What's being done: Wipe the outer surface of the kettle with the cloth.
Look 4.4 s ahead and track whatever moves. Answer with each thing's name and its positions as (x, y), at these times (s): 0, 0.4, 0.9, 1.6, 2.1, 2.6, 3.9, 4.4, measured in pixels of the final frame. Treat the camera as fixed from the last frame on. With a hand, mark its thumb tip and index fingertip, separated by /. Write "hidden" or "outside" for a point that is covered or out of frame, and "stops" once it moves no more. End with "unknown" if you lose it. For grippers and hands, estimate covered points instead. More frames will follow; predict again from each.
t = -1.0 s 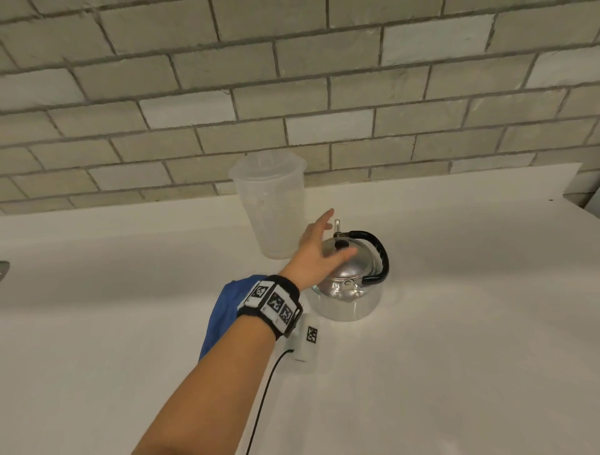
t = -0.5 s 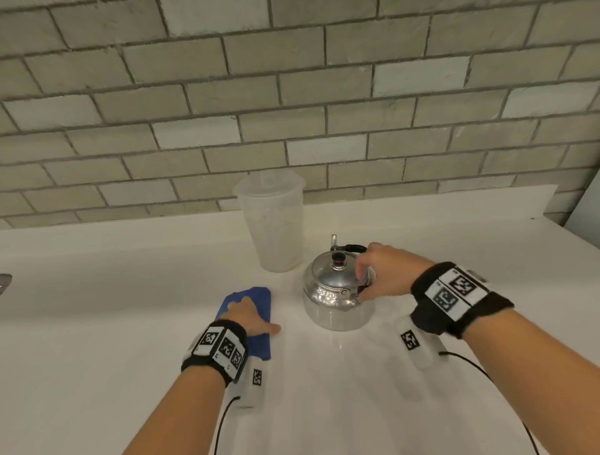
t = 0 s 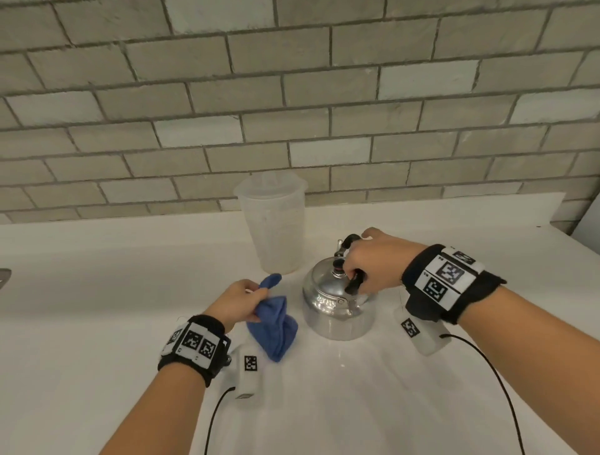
silver kettle with black handle: (337, 300) (343, 317) (323, 314) (339, 310) (335, 313) (330, 308) (326, 309) (324, 302)
blue cloth: (273, 322) (308, 308) (289, 320) (315, 313) (305, 307) (302, 309) (299, 307) (296, 301)
left hand: (267, 293)/(266, 297) (320, 265)/(324, 264) (291, 278)/(300, 282) (295, 285)/(300, 273) (294, 278)/(301, 270) (291, 280)/(296, 271) (277, 287)/(268, 269) (297, 296)/(278, 278)
right hand: (355, 288)/(361, 282) (323, 301)/(334, 273) (281, 278)/(308, 266) (330, 238)/(325, 236) (317, 279)/(325, 259) (345, 303)/(325, 265) (292, 258)/(313, 246) (297, 259)/(308, 249)

